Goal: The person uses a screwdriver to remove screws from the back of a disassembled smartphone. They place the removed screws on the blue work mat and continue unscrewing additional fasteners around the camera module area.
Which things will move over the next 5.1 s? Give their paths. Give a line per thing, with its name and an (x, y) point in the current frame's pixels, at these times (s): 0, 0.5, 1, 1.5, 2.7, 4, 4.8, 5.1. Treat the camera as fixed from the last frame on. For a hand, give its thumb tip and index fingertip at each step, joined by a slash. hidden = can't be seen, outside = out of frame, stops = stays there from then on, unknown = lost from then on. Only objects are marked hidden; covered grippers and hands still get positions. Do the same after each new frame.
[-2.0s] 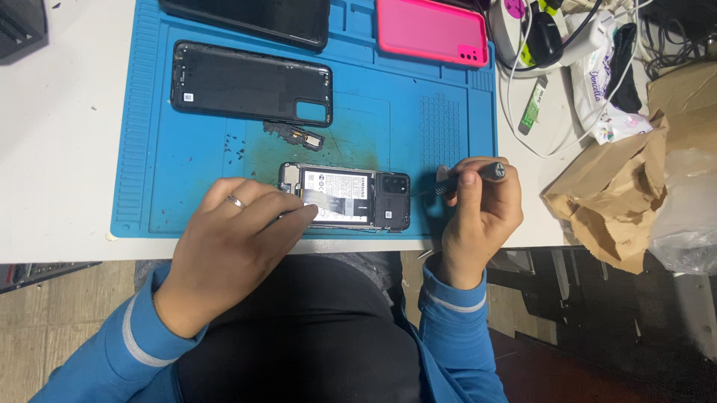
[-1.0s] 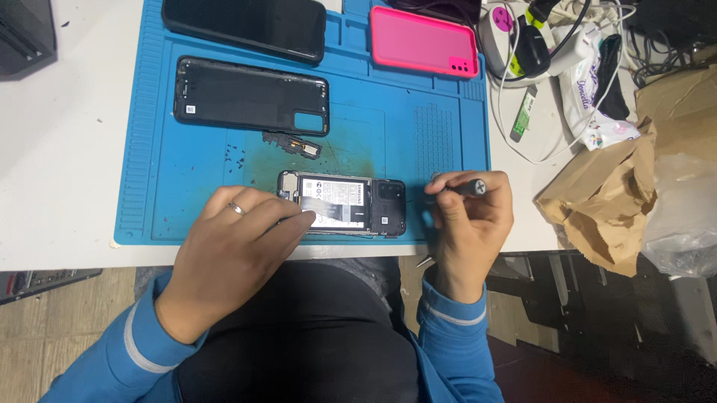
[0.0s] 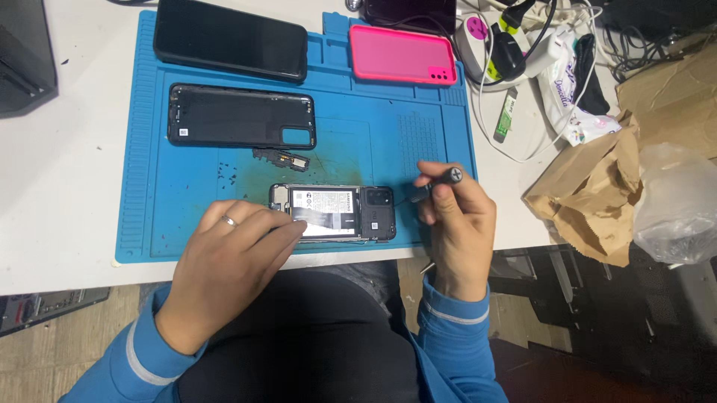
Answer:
right hand: (438, 185)/(423, 165) (442, 182)/(438, 168) (435, 181)/(452, 189) (444, 182)/(434, 179) (422, 193)/(438, 177) (441, 187)/(438, 185) (429, 190)/(450, 186) (433, 194)/(427, 188)

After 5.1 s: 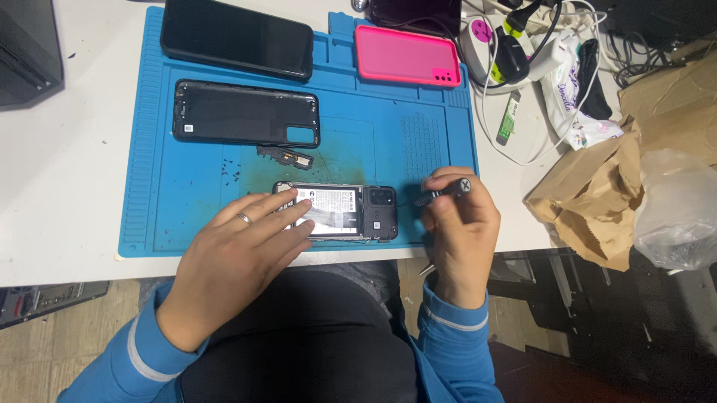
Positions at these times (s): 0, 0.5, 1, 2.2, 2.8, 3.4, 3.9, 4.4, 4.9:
black precision screwdriver: (438, 195) (443, 188) (434, 189) (447, 193) (367, 224) (423, 197) (457, 194) (443, 252) (438, 256)
left hand: (306, 243)/(308, 234) (304, 247)/(309, 232) (307, 243)/(310, 232) (307, 243)/(309, 234) (310, 226)/(305, 213) (232, 179)/(234, 171) (289, 217)/(286, 212) (318, 243)/(314, 204) (319, 241)/(315, 201)
right hand: (438, 194)/(431, 189) (442, 187)/(441, 182) (441, 188)/(434, 184) (452, 197)/(456, 184) (387, 231)/(394, 219) (434, 202)/(443, 196) (475, 191)/(479, 186) (454, 261)/(457, 261) (449, 259)/(454, 252)

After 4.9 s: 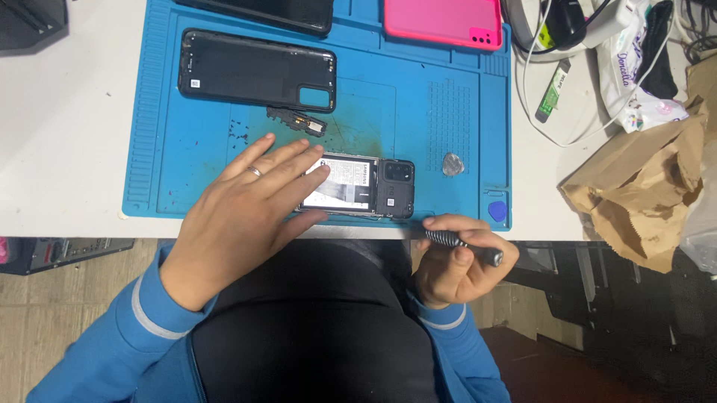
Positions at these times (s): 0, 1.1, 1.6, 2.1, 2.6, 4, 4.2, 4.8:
black precision screwdriver: (454, 242) (404, 269) (441, 237) (445, 220) (440, 217) (435, 205) (437, 212) (393, 268)
right hand: (465, 247)/(472, 239) (402, 290)/(414, 284) (449, 239)/(450, 231) (453, 222)/(459, 216) (448, 216)/(452, 214) (442, 208)/(426, 190) (425, 212)/(437, 206) (387, 283)/(391, 272)

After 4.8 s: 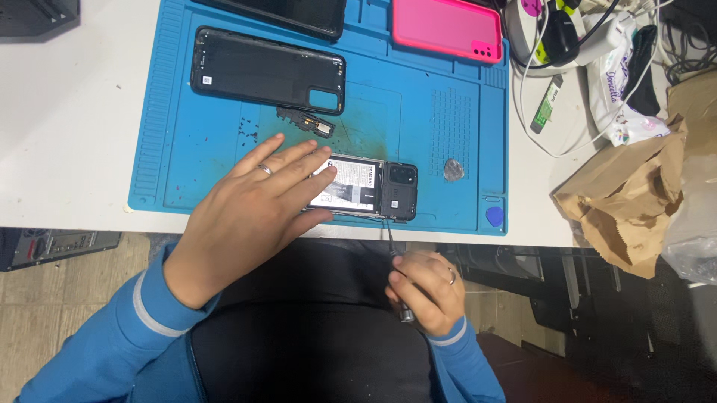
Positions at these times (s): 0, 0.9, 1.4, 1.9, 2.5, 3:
black precision screwdriver: (397, 269) (386, 257) (399, 263) (412, 249) (428, 240) (434, 236)
black plastic motherboard and camera cover: (399, 190) (404, 191) (381, 177) (238, 129) (199, 81) (275, 201)
left hand: (331, 216)/(330, 176) (371, 207)/(391, 191) (357, 176)/(369, 173) (236, 119)/(220, 120) (180, 72)/(184, 79) (236, 238)/(258, 234)
right hand: (390, 284)/(395, 273) (381, 267)/(377, 273) (388, 275)/(392, 279) (406, 253)/(410, 243) (422, 250)/(430, 238) (430, 247)/(436, 234)

